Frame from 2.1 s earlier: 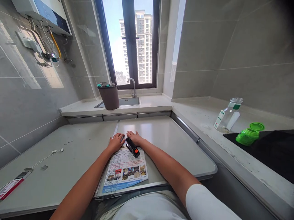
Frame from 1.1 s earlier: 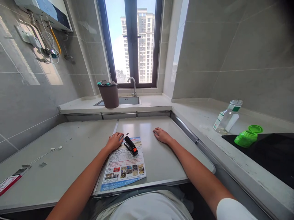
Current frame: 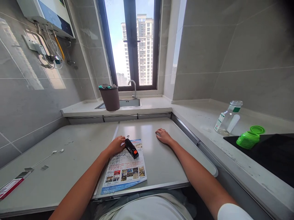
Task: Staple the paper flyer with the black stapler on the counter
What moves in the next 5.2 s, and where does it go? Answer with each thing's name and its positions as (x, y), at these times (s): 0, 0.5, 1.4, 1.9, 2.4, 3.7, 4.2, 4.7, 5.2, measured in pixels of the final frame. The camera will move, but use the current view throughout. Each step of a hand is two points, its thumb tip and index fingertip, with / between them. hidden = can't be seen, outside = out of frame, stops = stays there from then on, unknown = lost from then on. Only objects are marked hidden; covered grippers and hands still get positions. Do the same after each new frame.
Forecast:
black stapler: (131, 149) (131, 149) (146, 146) (150, 136) (160, 136) (152, 144) (153, 142) (158, 136) (154, 140)
printed paper flyer: (125, 167) (128, 166) (141, 165) (143, 161) (142, 161) (139, 162) stops
left hand: (126, 143)/(128, 145) (128, 154)/(132, 143) (136, 150)/(138, 143) (134, 146)/(136, 143) (132, 147)/(136, 142) (132, 147)/(136, 143) (132, 147)/(136, 143) (133, 145)/(136, 139) (133, 145)/(136, 140)
right hand: (157, 135)/(155, 133) (151, 133)/(150, 134) (144, 150)/(141, 142) (151, 138)/(148, 134) (163, 138)/(159, 136) (152, 147)/(151, 144) (151, 147)/(153, 143) (159, 137)/(158, 135) (151, 145)/(148, 142)

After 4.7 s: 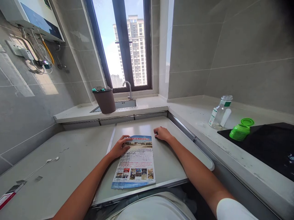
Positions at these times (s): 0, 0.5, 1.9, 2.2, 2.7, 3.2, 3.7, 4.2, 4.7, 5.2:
black stapler: (156, 135) (151, 140) (149, 145) (148, 145) (149, 140) (156, 133) (141, 137) (139, 145) (141, 146) (141, 146)
printed paper flyer: (136, 162) (136, 163) (140, 166) (140, 167) (139, 165) (141, 164) (144, 162) stops
left hand: (130, 146)/(133, 141) (130, 147)/(133, 142) (134, 150)/(137, 144) (134, 150)/(136, 145) (131, 150)/(134, 147) (131, 156)/(134, 146) (133, 153)/(134, 143) (133, 152)/(134, 147) (134, 152)/(133, 150) (134, 152)/(133, 150)
right hand: (156, 136)/(155, 135) (149, 145)/(146, 142) (145, 137)/(146, 138) (143, 138)/(144, 139) (144, 134)/(146, 138) (158, 136)/(157, 133) (142, 142)/(142, 138) (141, 150)/(141, 144) (148, 142)/(147, 143) (149, 143)/(157, 145)

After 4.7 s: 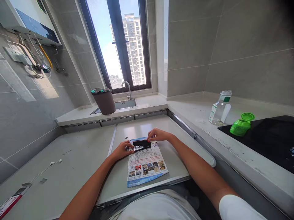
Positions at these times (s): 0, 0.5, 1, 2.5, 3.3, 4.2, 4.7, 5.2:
black stapler: (142, 145) (142, 145) (141, 145) (136, 141) (141, 141) (142, 141) (138, 145) (144, 143)
left hand: (135, 152)/(134, 150) (135, 152)/(134, 150) (135, 151)/(133, 150) (128, 141)/(130, 141) (130, 142)/(131, 145) (134, 152)/(135, 153) (130, 143)/(132, 146) (129, 143)/(131, 137)
right hand: (148, 141)/(148, 142) (150, 142)/(157, 143) (146, 140)/(151, 141) (140, 141)/(135, 142) (140, 145)/(143, 141) (135, 150)/(129, 154) (138, 141)/(133, 142) (161, 127)/(161, 127)

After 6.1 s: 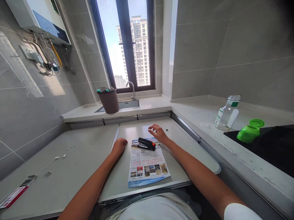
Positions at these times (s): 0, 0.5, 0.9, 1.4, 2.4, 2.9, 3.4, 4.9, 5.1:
black stapler: (146, 144) (142, 143) (140, 145) (139, 145) (140, 145) (140, 145) (140, 145) (140, 147) (139, 144)
small strip of staples: hidden (127, 140) (132, 144) hidden hidden hidden hidden hidden hidden
left hand: (125, 143)/(128, 144) (129, 140)/(130, 140) (132, 144)/(134, 143) (134, 146)/(136, 146) (134, 147)/(135, 150) (134, 147)/(134, 148) (134, 146)/(135, 147) (135, 150)/(136, 147) (135, 147)/(134, 147)
right hand: (148, 130)/(148, 130) (142, 147)/(139, 139) (141, 148)/(137, 141) (140, 149)/(137, 142) (140, 149)/(137, 142) (140, 149)/(137, 142) (141, 149)/(137, 143) (140, 152)/(136, 146) (138, 147)/(136, 142)

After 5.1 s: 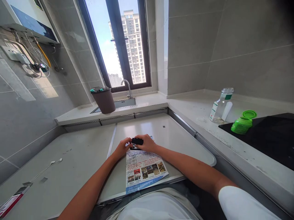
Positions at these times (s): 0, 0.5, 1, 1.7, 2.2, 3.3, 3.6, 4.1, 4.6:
black stapler: (137, 143) (143, 134) (139, 139) (149, 130) (149, 134) (141, 141) (142, 141) (141, 138) (150, 137)
printed paper flyer: (144, 165) (144, 165) (141, 166) (137, 160) (136, 158) (138, 163) stops
left hand: (132, 146)/(131, 146) (131, 145)/(131, 139) (131, 145)/(133, 141) (126, 144)/(129, 141) (126, 141)/(126, 138) (128, 143)/(130, 142) stops
right hand: (135, 146)/(133, 140) (142, 136)/(141, 132) (138, 141)/(137, 137) (150, 133)/(148, 129) (151, 138)/(147, 134) (142, 145)/(141, 141) (139, 149)/(140, 141) (143, 144)/(140, 140) (154, 141)/(152, 138)

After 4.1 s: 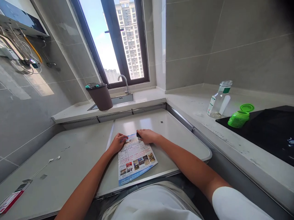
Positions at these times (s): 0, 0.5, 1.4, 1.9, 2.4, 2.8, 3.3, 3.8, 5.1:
black stapler: (139, 134) (148, 133) (141, 125) (134, 142) (143, 139) (154, 135) (162, 131) (161, 131) (165, 131)
printed paper flyer: (136, 158) (138, 157) (141, 157) (141, 157) (149, 153) (161, 148) (168, 143) (169, 143) (170, 143)
right hand: (141, 140)/(138, 136) (152, 137)/(150, 134) (142, 128)/(143, 126) (136, 146)/(136, 141) (146, 145)/(144, 139) (159, 142)/(154, 135) (167, 140)/(162, 132) (167, 139)/(160, 133) (167, 122)/(166, 123)

